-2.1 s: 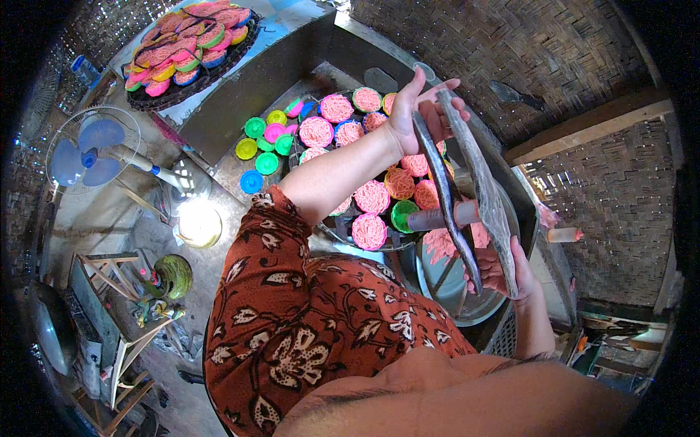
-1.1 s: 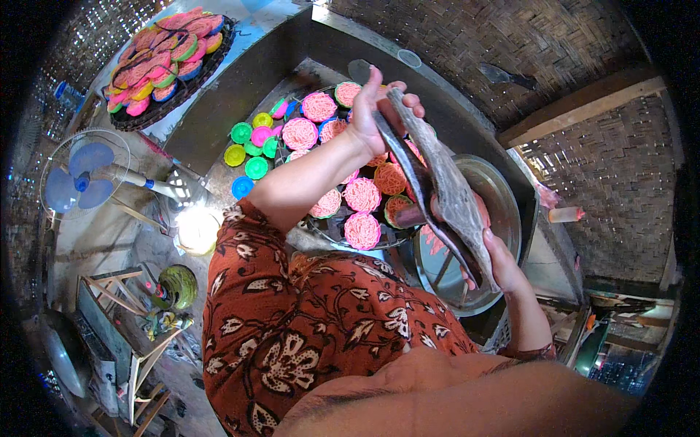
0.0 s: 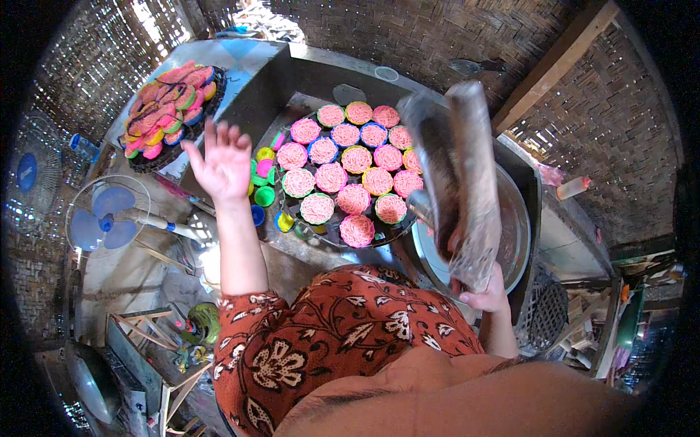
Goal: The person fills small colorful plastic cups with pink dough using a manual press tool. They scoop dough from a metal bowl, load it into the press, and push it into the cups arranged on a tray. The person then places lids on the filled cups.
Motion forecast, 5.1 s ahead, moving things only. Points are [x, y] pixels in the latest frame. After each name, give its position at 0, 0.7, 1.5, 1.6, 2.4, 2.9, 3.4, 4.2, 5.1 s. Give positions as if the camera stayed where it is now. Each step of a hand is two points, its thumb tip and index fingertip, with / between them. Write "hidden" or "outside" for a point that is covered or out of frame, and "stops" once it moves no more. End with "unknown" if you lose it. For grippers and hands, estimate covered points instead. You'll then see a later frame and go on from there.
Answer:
wooden dough press: [457, 191] [332, 270] [398, 274] [396, 276] [353, 241] [365, 246] stops
green plastic cup: hidden hidden hidden hidden [290, 204] [297, 200] [273, 165] [359, 196] [356, 194]
yellow plastic cup: hidden hidden hidden hidden hidden hidden [308, 220] [360, 259] [387, 195]
left hand: [185, 146]/[212, 121] [233, 222]/[245, 221] [358, 237]/[358, 236] [356, 236]/[356, 235] [284, 218]/[284, 215] [294, 215]/[292, 208] [278, 181]/[270, 177] [347, 211]/[346, 200] [342, 207]/[345, 190]
right hand: [459, 300]/[458, 259] [383, 294]/[377, 268] [422, 322]/[432, 302] [419, 321]/[431, 302] [380, 264]/[391, 246] [329, 245]/[331, 233] [321, 246]/[319, 230] [366, 270]/[374, 267] [390, 221]/[399, 208]

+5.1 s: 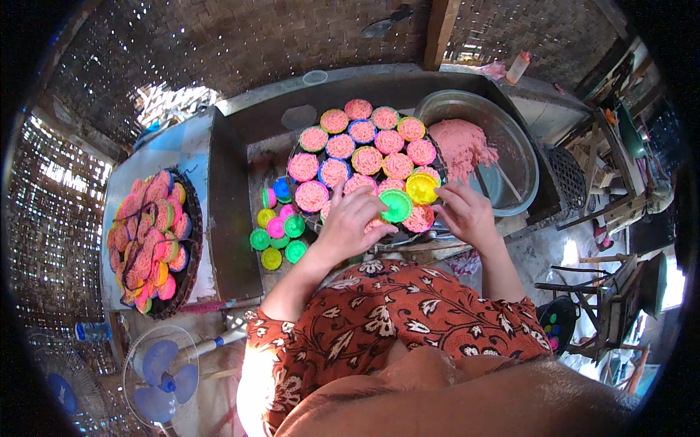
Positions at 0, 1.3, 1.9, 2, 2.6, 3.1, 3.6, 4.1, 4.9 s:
yellow plastic cup: hidden [313, 227] [359, 195] [363, 196] [365, 201] stops
blue plastic cup: hidden [317, 237] [296, 206] [295, 204] [323, 187] [333, 186] stops
green plastic cup: hidden hidden hidden hidden hidden hidden [269, 196] [269, 196] [265, 180]
left hand: [390, 226]/[381, 209] [328, 255]/[308, 200] [314, 227]/[292, 178] [315, 225]/[294, 178] [335, 206]/[323, 157] [341, 208]/[332, 154] [278, 210]/[268, 202] [314, 231]/[301, 206] [279, 182]/[252, 174]
right hand: [439, 210]/[442, 193] [349, 220]/[325, 206] [361, 180]/[364, 173] [364, 185]/[365, 178] [371, 189]/[369, 176] [371, 186]/[373, 174] [391, 179]/[395, 164] [398, 188]/[400, 173] [434, 198]/[434, 184]

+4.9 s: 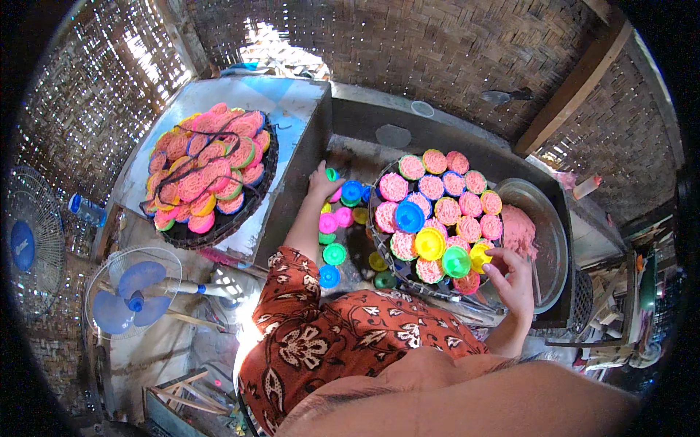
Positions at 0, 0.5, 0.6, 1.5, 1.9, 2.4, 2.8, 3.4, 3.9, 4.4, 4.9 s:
green plastic cup: [331, 174] [333, 188] [331, 188] [354, 160] [396, 172] [398, 154] [411, 180] [415, 189] stops
blue plastic cup: [351, 191] [339, 190] [337, 190] [371, 164] [382, 169] [399, 177] [371, 166] [388, 166] [437, 171] [466, 232] [470, 233]
green plastic cup: hidden [341, 199] [340, 200] [364, 166] [377, 172] [400, 182] [375, 170] [391, 175] [408, 185] [403, 183] [431, 192]
pink plastic cup: hidden hidden hidden [369, 170] [382, 176] [405, 188] [381, 177] [396, 182] [417, 198] [410, 196] [434, 207]
left hand: [343, 183]/[321, 161] [341, 201]/[334, 174] [339, 202]/[333, 175] [366, 176]/[350, 130] [398, 193]/[398, 130] [398, 194]/[376, 134] [374, 189]/[346, 132] [387, 192]/[367, 131] [411, 205]/[398, 140] [404, 206]/[392, 143] [429, 215]/[428, 150]
right hand: [487, 268]/[491, 256] [479, 264]/[484, 252] [479, 263]/[483, 251] [452, 218]/[456, 204] [401, 161]/[406, 154] [408, 150]/[407, 150] [421, 172]/[424, 169] [419, 156]/[421, 150] [442, 161]/[441, 154] [474, 226]/[476, 222] [461, 197]/[462, 190]

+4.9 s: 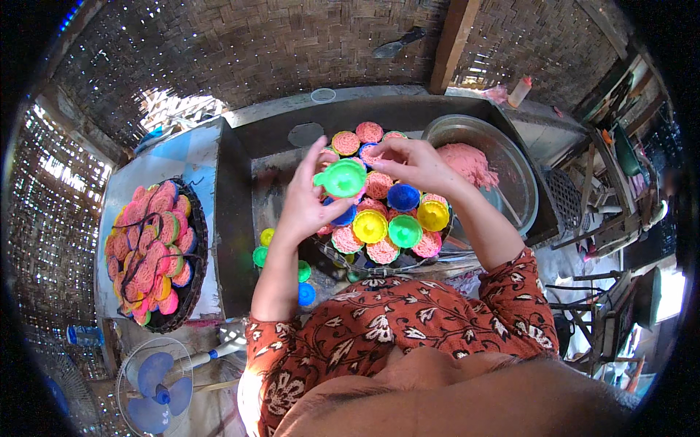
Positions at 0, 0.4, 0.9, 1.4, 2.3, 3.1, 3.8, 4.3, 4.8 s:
green plastic cup: [343, 178] [349, 182] [349, 177] [371, 182] [375, 191] stops
pink plastic cup: [353, 191] [351, 196] [350, 192] [318, 206] [356, 156] [359, 162] stops
left hand: [352, 201]/[322, 140] [354, 203]/[328, 146] [343, 201]/[327, 153] [316, 197]/[307, 166] [340, 162]/[326, 135] [337, 193]/[314, 156] [335, 196]/[309, 160] [331, 195]/[306, 161] [298, 240]/[289, 240]
right hand: [377, 168]/[378, 159] [362, 167]/[357, 162] [363, 164]/[356, 161] [381, 169]/[375, 165] [365, 145]/[361, 141] [370, 149]/[367, 145] [364, 155]/[362, 150] [364, 158]/[362, 152] [366, 153]/[366, 145]

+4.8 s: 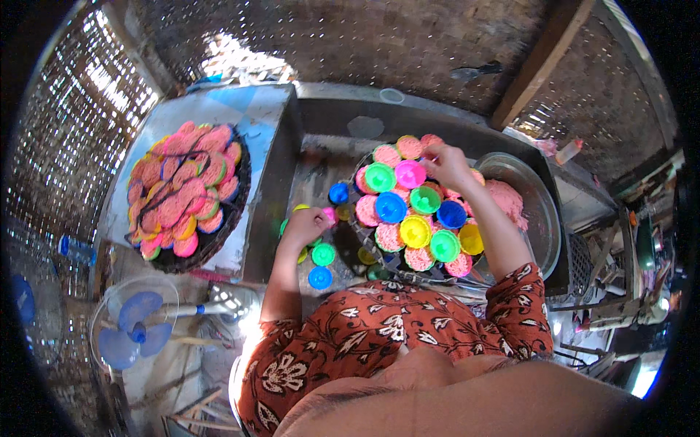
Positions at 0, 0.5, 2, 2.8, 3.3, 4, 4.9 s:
green plastic cup: hidden [313, 233] [386, 155] [392, 152] [394, 150] [395, 151] [404, 150]
left hand: [331, 224]/[322, 221] [320, 249]/[317, 245] [380, 143]/[375, 139] [387, 140]/[386, 136] [391, 142]/[392, 132] [390, 145]/[394, 133] [357, 139]/[354, 126]
right hand: [423, 164]/[425, 156] [421, 165]/[422, 159] [511, 256]/[513, 250] [504, 259]/[508, 250] [502, 260]/[506, 251] [500, 262]/[503, 253] [466, 304]/[473, 286]

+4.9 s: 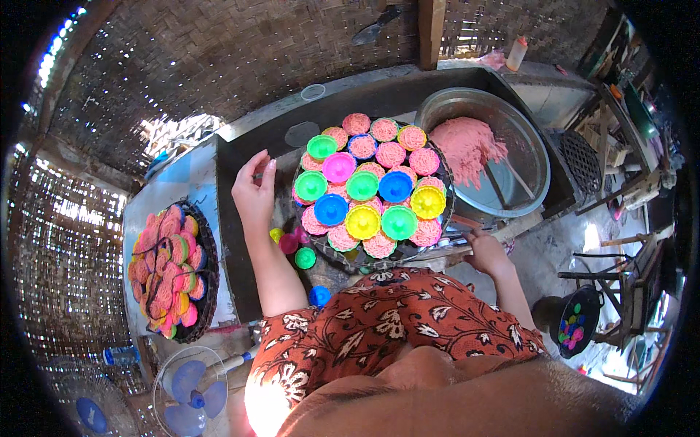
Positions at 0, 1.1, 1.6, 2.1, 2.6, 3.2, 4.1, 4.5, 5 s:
wooden dough press: [429, 255] [430, 250] [430, 250] [430, 250] [430, 254] [439, 260] [427, 189] [410, 177] [388, 186]
green plastic cup: [322, 147] [311, 150] [308, 159] [306, 162] [308, 161] [298, 214] [298, 214] [298, 214] hidden
left hand: [273, 164]/[266, 153] [305, 146]/[302, 142] [304, 154]/[300, 148] [303, 152]/[298, 149] [299, 148]/[289, 141] [300, 156]/[294, 144] [265, 114]/[322, 81] [261, 150]/[301, 109] [244, 168]/[278, 139]
right hand: [468, 258]/[468, 237] [469, 256]/[470, 236] [467, 256]/[469, 234] [465, 255]/[466, 234] [464, 251]/[463, 216] [472, 272]/[476, 243] [492, 179]/[465, 218] [460, 166]/[458, 201] [439, 180]/[449, 210]

